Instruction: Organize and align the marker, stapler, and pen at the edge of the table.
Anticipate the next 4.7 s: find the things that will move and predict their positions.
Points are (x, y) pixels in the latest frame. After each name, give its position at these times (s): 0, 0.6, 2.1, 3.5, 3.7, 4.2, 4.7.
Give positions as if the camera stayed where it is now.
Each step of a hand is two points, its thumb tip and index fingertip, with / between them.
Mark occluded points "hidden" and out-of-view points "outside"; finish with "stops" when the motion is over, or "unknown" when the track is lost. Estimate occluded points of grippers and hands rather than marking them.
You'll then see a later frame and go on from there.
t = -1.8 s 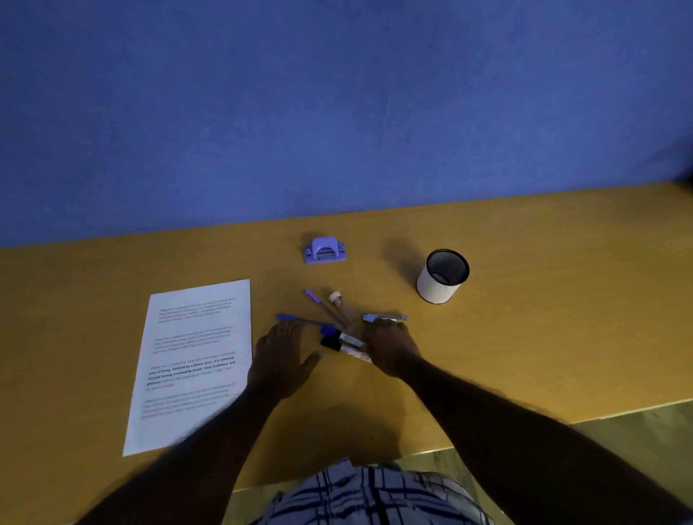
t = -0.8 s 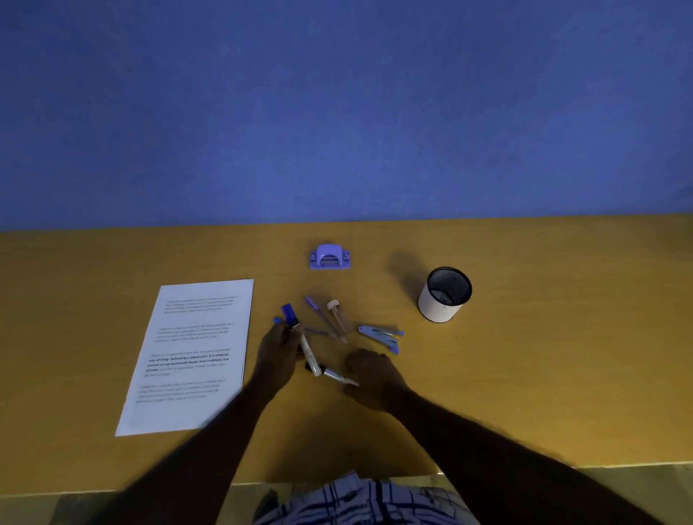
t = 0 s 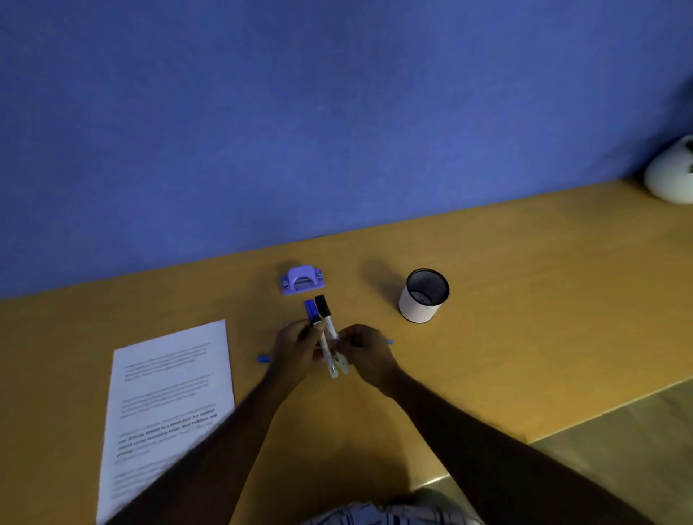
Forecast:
blue-capped marker: (322, 339) (355, 293) (370, 250) stops
black-capped marker: (331, 333) (367, 280) (378, 242) (375, 248) stops
light blue stapler: (390, 342) (390, 342) (390, 342) (390, 342) (362, 347) (343, 338) (288, 330)
left hand: (321, 324)/(328, 333) (356, 281)/(359, 285) (375, 248)/(368, 249) (319, 324)/(314, 322) (316, 327)/(311, 326) (325, 332)/(322, 329) (285, 329)/(288, 328)
right hand: (334, 341)/(337, 344) (361, 298)/(368, 305) (375, 251)/(384, 254) (357, 342)/(360, 325) (365, 364)/(366, 337) (343, 346)/(343, 336) (335, 327)/(334, 315)

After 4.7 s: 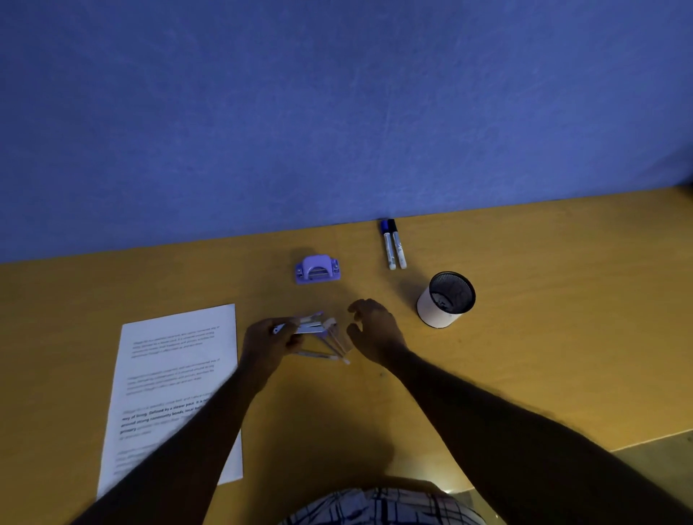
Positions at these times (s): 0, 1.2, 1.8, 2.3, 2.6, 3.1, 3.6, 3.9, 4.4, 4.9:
light blue stapler: (300, 326) (385, 242) (417, 225) (409, 230) stops
small tube with pale cap: (337, 333) (410, 239) (431, 212) (423, 216) (426, 217) (428, 234) (423, 236) (426, 242) stops
left hand: (296, 323)/(299, 323) (381, 245)/(388, 240) (389, 237)/(382, 232) (391, 245)/(380, 241) (392, 245)/(381, 242) (387, 252)/(379, 248) (388, 252)/(378, 248) (389, 250)/(380, 245) (363, 277)/(354, 268) (296, 326)/(288, 321)
right hand: (348, 325)/(348, 312) (384, 237)/(388, 246) (414, 217)/(422, 216) (409, 224)/(415, 220) (415, 223)/(420, 221) (425, 233)/(431, 236) (423, 228)/(432, 236) (424, 229)/(435, 236) (409, 244)/(410, 236) (345, 328)/(347, 318)

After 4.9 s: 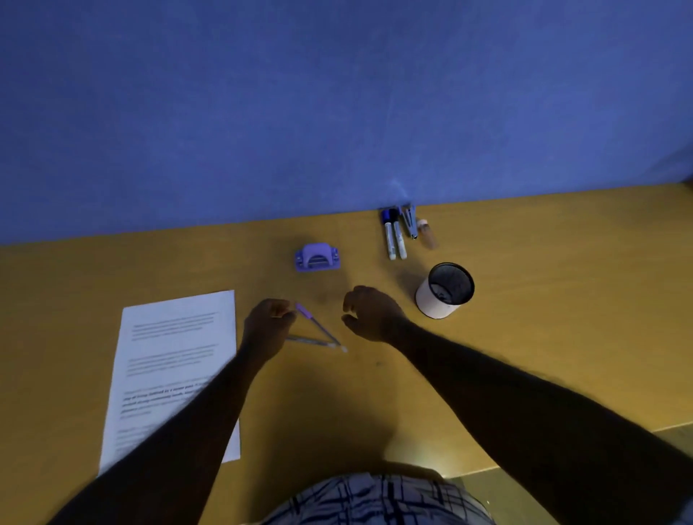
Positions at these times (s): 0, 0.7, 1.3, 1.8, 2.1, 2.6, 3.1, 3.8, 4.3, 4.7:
purple-capped pen: (321, 327) (312, 308) (277, 320) (283, 316) (327, 293) (356, 277) (410, 211) (437, 226) stops
blue-capped pen: (305, 340) (305, 340) (296, 338) (315, 311) (333, 293) (359, 279) (413, 212) (434, 227) stops
left hand: (294, 313)/(287, 308) (291, 325)/(291, 326) (266, 308)/(273, 314) (273, 298)/(279, 304) (320, 282)/(325, 288) (350, 262)/(355, 268) (370, 243)/(374, 240) (384, 245)/(381, 241) stops
right hand: (343, 317)/(346, 306) (320, 323)/(328, 320) (306, 335)/(313, 327) (327, 325)/(329, 328) (338, 308)/(335, 314) (358, 293)/(356, 290) (414, 225)/(413, 227) (442, 225)/(444, 233) (449, 227)/(451, 234) (432, 219)/(436, 225)

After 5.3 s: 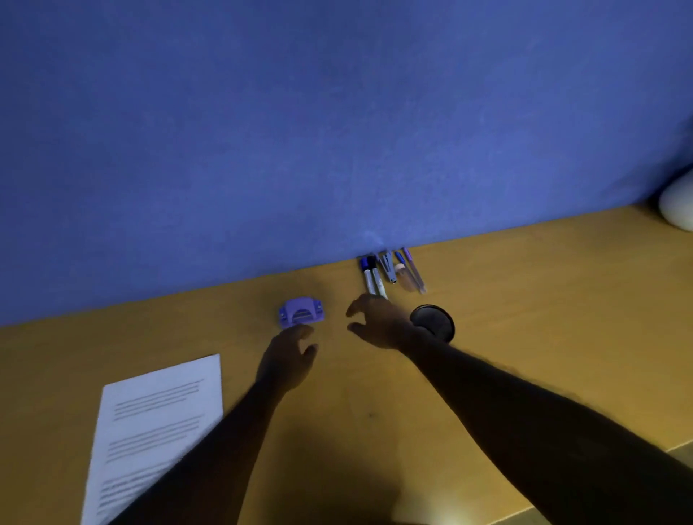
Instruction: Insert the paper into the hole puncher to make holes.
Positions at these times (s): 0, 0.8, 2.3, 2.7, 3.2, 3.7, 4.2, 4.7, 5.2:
stack of printed paper: (156, 449) (180, 450) (198, 444) (194, 446) (211, 424) (240, 361) (278, 362) (311, 416) (316, 385)
left hand: (314, 347)/(310, 332) (185, 450)/(169, 417) (123, 473)/(102, 447) (123, 473)/(101, 445) (44, 490)/(45, 492) (150, 418)/(168, 398) (214, 411)/(216, 395) (233, 442)/(240, 431) (246, 380)/(250, 377)
right hand: (348, 324)/(348, 311) (246, 429)/(238, 388) (190, 425)/(210, 415) (194, 424)/(199, 411) (220, 415)/(223, 401) (256, 372)/(260, 355) (313, 363)/(316, 346) (353, 380)/(348, 387) (364, 358)/(360, 360)

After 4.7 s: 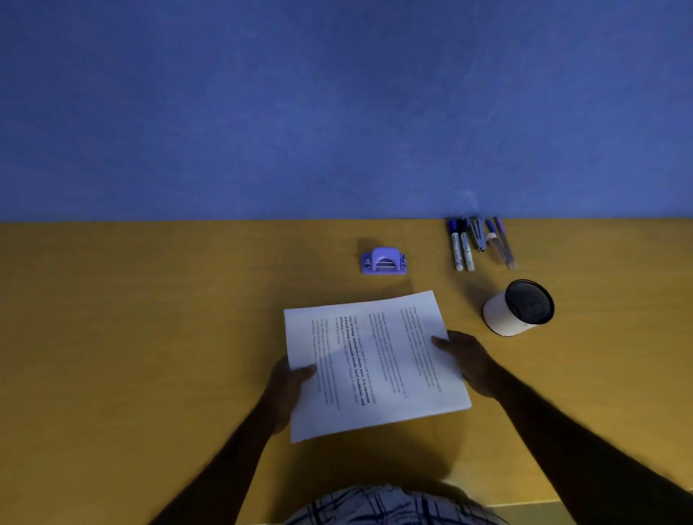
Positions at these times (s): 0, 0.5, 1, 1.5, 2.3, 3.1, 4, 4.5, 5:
stack of printed paper: (371, 363) (382, 331) (380, 320) (377, 313) stops
left hand: (315, 369)/(320, 360) (330, 316)/(332, 314) (330, 305)/(331, 299) (328, 299)/(329, 293) (334, 294)/(334, 291) stops
right hand: (433, 338)/(425, 344) (444, 320)/(439, 321) (442, 307)/(441, 308) (440, 296)/(439, 296) (445, 298)/(444, 298) (430, 284)/(445, 275) (382, 256)/(392, 251) (384, 256)/(398, 243) (386, 255)/(401, 247)

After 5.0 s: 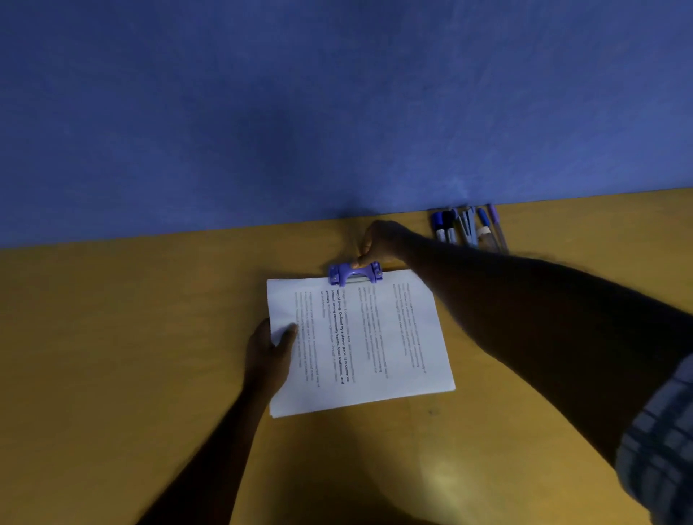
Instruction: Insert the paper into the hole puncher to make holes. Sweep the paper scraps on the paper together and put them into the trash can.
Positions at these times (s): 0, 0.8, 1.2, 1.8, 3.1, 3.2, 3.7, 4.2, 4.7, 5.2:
stack of printed paper: (356, 339) (357, 344) (356, 346) (348, 369) (376, 420) (380, 421) (380, 374) (369, 359) (364, 380) (335, 345)
left hand: (293, 325)/(291, 322) (295, 328)/(297, 329) (294, 330)/(297, 329) (283, 356)/(285, 355) (283, 419)/(280, 401) (291, 418)/(285, 390) (326, 421)/(327, 377) (324, 388)/(315, 361) (325, 400)/(315, 381) (308, 391)/(287, 354)
right hand: (357, 269)/(376, 253) (361, 265)/(364, 264) (360, 265)/(366, 264) (377, 258)/(373, 254) (422, 435)/(421, 415) (427, 435)/(425, 412) (432, 391)/(421, 368) (413, 391)/(426, 358) (405, 407)/(417, 380) (441, 382)/(441, 346)

